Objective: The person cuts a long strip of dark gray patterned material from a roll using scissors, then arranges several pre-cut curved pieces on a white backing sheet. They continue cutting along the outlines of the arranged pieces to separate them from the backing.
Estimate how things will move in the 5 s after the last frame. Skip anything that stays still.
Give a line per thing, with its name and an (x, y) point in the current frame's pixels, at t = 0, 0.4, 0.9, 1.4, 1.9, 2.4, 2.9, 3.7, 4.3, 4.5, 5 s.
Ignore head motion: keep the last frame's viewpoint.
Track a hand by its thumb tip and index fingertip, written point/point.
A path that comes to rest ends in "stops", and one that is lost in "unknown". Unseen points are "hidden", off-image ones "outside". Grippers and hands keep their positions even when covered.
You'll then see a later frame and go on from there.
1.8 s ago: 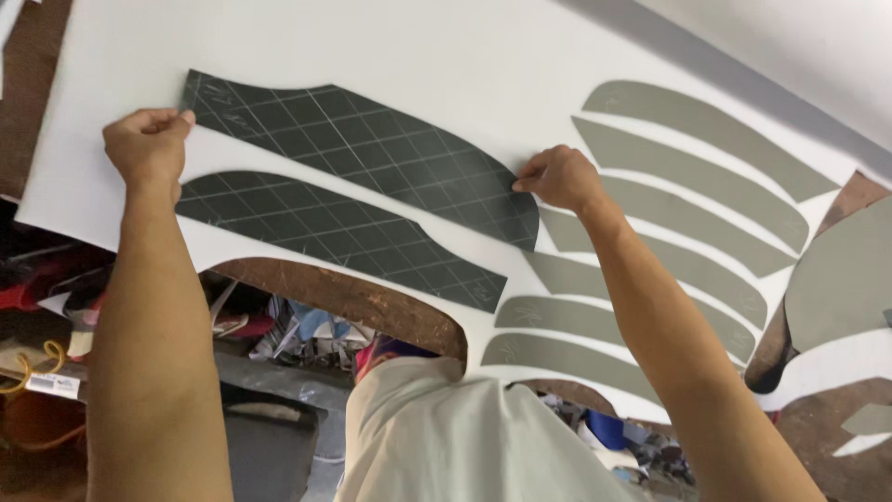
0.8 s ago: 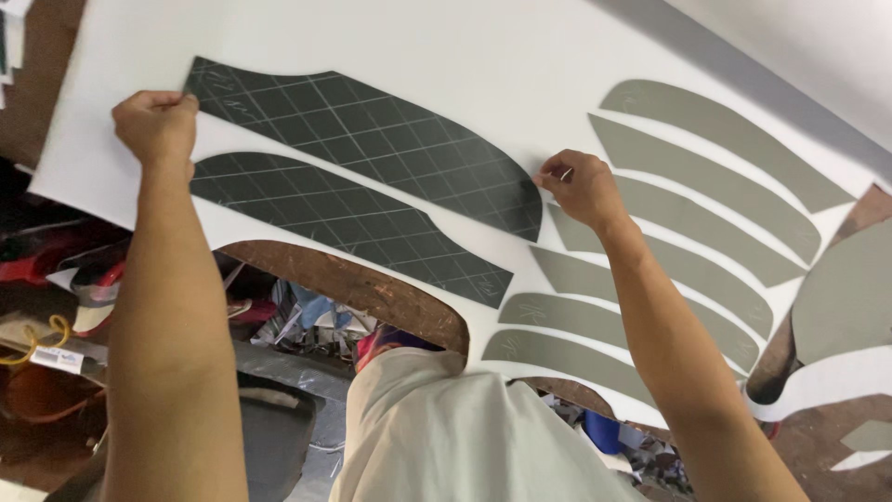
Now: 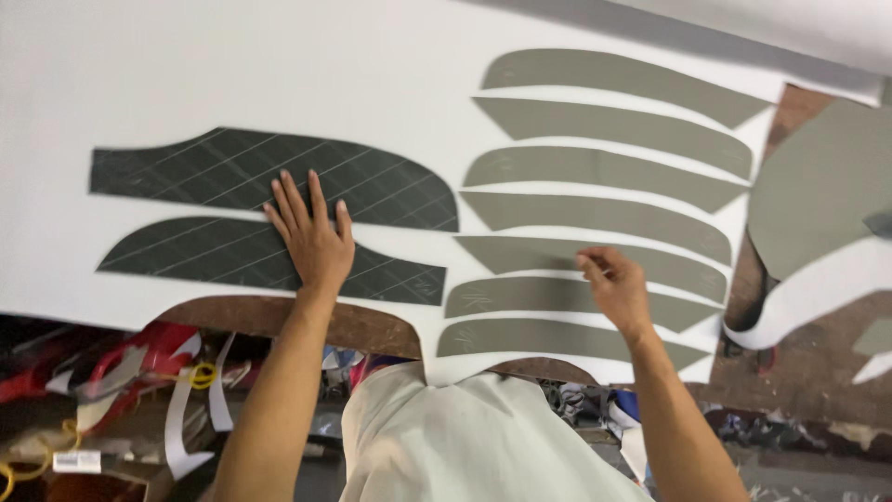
dark quilted panel with notch and pointed tip: (822, 286) (871, 278) (860, 281) (818, 288) (739, 231) (309, 58) (325, 91) (299, 88) (310, 88) (293, 88) (293, 88)
left hand: (340, 204)/(306, 172) (367, 230)/(336, 198) (570, 290)/(570, 267) (602, 298)/(608, 290) (548, 249)/(556, 251) (230, 27)/(253, 39) (149, 70)/(142, 55) (188, 87)/(144, 24) (182, 96)/(151, 62) (101, 185)/(93, 179) (112, 196)/(103, 192)
right hand: (582, 260)/(581, 255) (764, 306)/(778, 309) (791, 308)/(792, 302) (735, 285)/(796, 290) (747, 216)/(743, 204) (426, 114)/(442, 102) (467, 104)/(477, 97) (451, 115)/(456, 102) (483, 122)/(491, 124) (470, 199)/(478, 200) (461, 203)/(473, 203)

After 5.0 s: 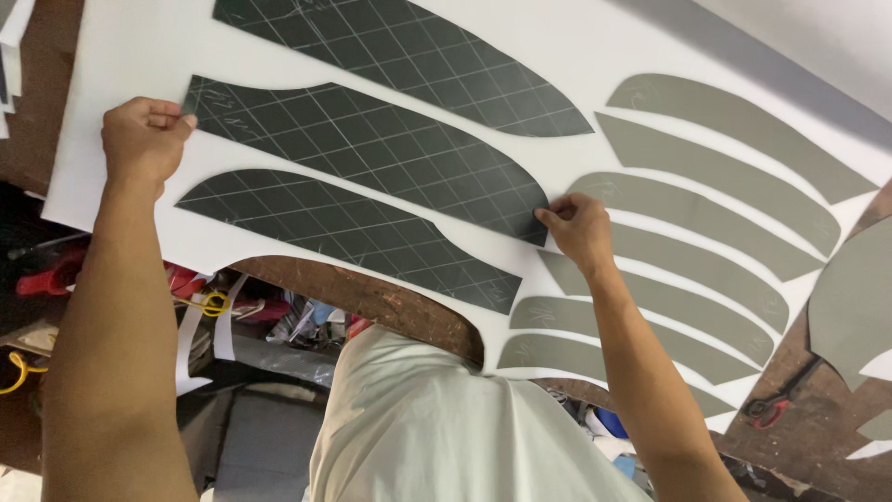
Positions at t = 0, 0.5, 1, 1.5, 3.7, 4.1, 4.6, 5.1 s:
dark quilted panel with notch and pointed tip: (411, 53) (411, 53) (411, 53) (407, 54) (429, 51) (429, 51) hidden hidden
left hand: (193, 122)/(183, 115) (187, 130)/(181, 125) (184, 103)/(158, 76) (226, 11)/(212, 8) (472, 236)/(466, 209) (663, 375)/(677, 351) (746, 402)/(765, 383) (855, 430)/(867, 414)
right hand: (542, 211)/(553, 214) (539, 213)/(550, 219) (559, 183)/(567, 188) (582, 115)/(582, 131) (676, 371)/(673, 381) (671, 482)/(667, 481) (714, 482)/(711, 475) (833, 493)/(827, 484)

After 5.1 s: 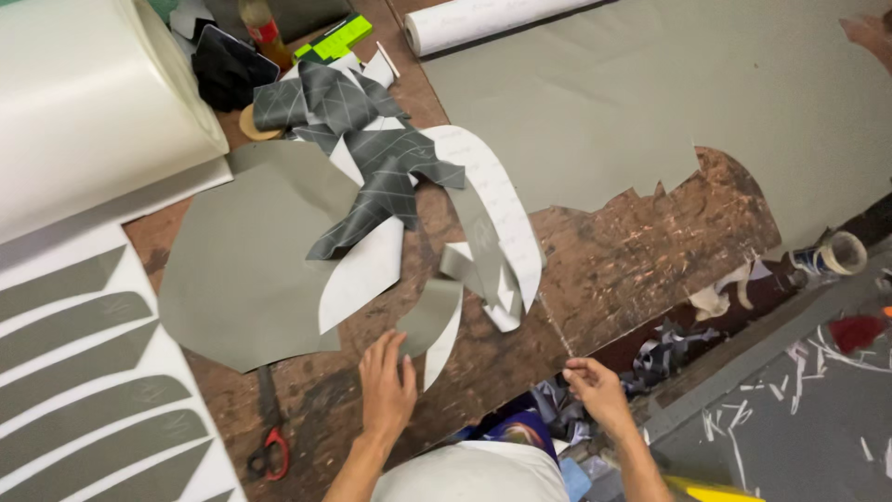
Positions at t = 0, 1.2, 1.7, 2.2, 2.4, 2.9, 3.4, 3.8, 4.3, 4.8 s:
short folded gray strip with white back: (435, 318) (435, 318) (435, 318) (435, 318) (435, 318) (435, 318) (434, 319) (440, 314) (435, 342) (441, 342)
right hand: (567, 374)/(566, 367) (620, 206)/(621, 198) (618, 214)/(618, 206) (617, 202)/(618, 196) (616, 201)/(617, 196) (613, 200)/(613, 194) (615, 196)/(615, 191) (617, 191)/(616, 185) (570, 227)/(569, 216) (502, 290)/(510, 259)

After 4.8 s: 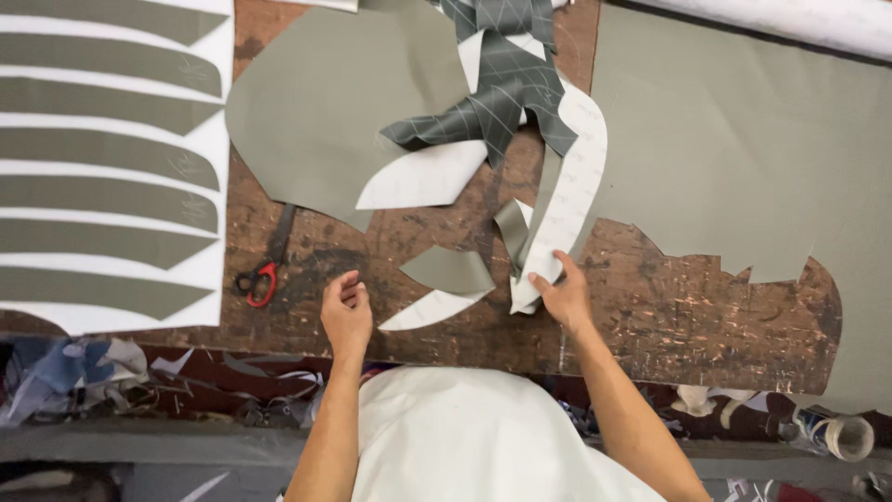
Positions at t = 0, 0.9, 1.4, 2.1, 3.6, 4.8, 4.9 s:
dark quilted panel with notch and pointed tip: (527, 86) (588, 20) (417, 270) (60, 367) outside outside outside
left hand: (360, 287)/(354, 276) (400, 258)/(380, 228) (420, 293)/(403, 241) outside outside outside outside
right hand: (534, 272)/(560, 249) (630, 102)/(627, 91) (424, 281)/(420, 217) (196, 327)/(203, 316) outside outside outside

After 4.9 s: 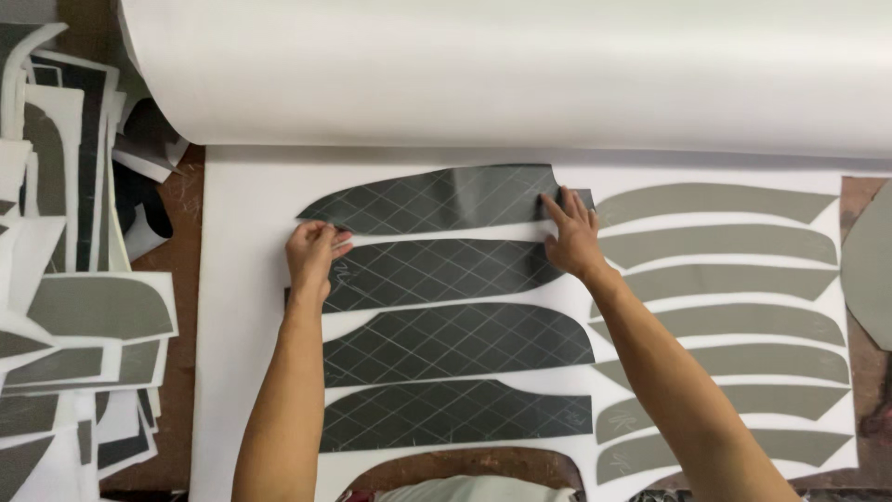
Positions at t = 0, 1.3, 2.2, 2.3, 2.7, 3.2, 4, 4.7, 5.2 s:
dark quilted panel with notch and pointed tip: (446, 199) (438, 207) (438, 208) (438, 209) (438, 207) (425, 198) stops
red-handled scissors: (887, 408) (887, 408) (887, 408) (887, 408) (887, 408) (887, 408) (885, 405) (877, 422) outside
left hand: (333, 219)/(333, 219) (292, 218)/(286, 214) (295, 221)/(281, 207) (293, 219)/(258, 192) (368, 235)/(342, 205) (455, 318)/(440, 281) (521, 396)/(501, 362) (541, 406)/(519, 372) (559, 481)/(551, 476)
right hand: (552, 231)/(545, 187) (568, 208)/(580, 210) (568, 208)/(585, 204) (573, 207)/(594, 184) (523, 239)/(545, 201) (583, 407)/(597, 380) (888, 426)/outside (860, 440)/outside outside

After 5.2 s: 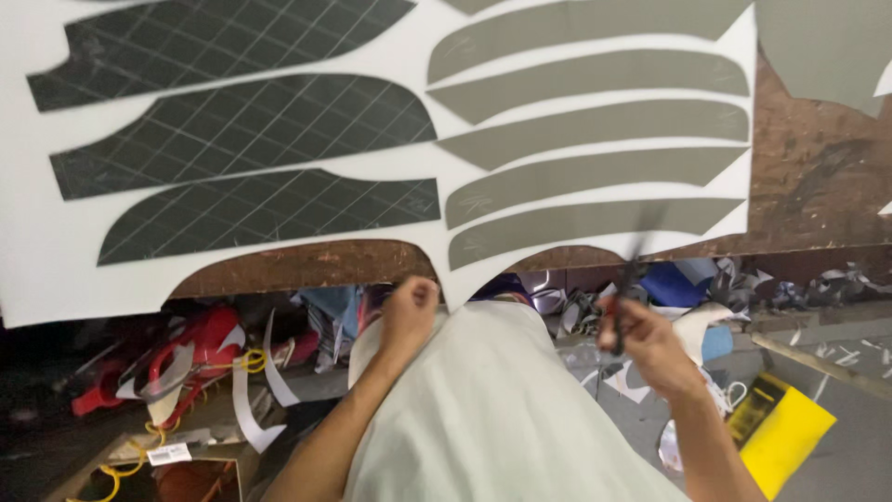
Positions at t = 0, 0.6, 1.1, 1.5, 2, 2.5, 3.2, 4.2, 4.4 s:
red-handled scissors: (627, 286) (507, 339) (464, 338) (448, 331) (482, 114) (420, 46) (414, 42) (383, 219) (352, 257)
left hand: (436, 286)/(434, 284) (463, 314)/(459, 315) (410, 306)/(410, 304) (389, 181)/(375, 144) (123, 140)/(80, 118) (100, 170)/(79, 170) (93, 168)/(76, 172) (161, 245)/(116, 241) (201, 282)/(170, 281)
right hand: (603, 338)/(600, 307) (517, 385)/(507, 345) (467, 386)/(465, 369) (446, 385)/(447, 359) (474, 156)/(484, 132) (414, 88)/(428, 66) (414, 91)/(428, 67) (393, 241)/(387, 216) (395, 284)/(389, 258)

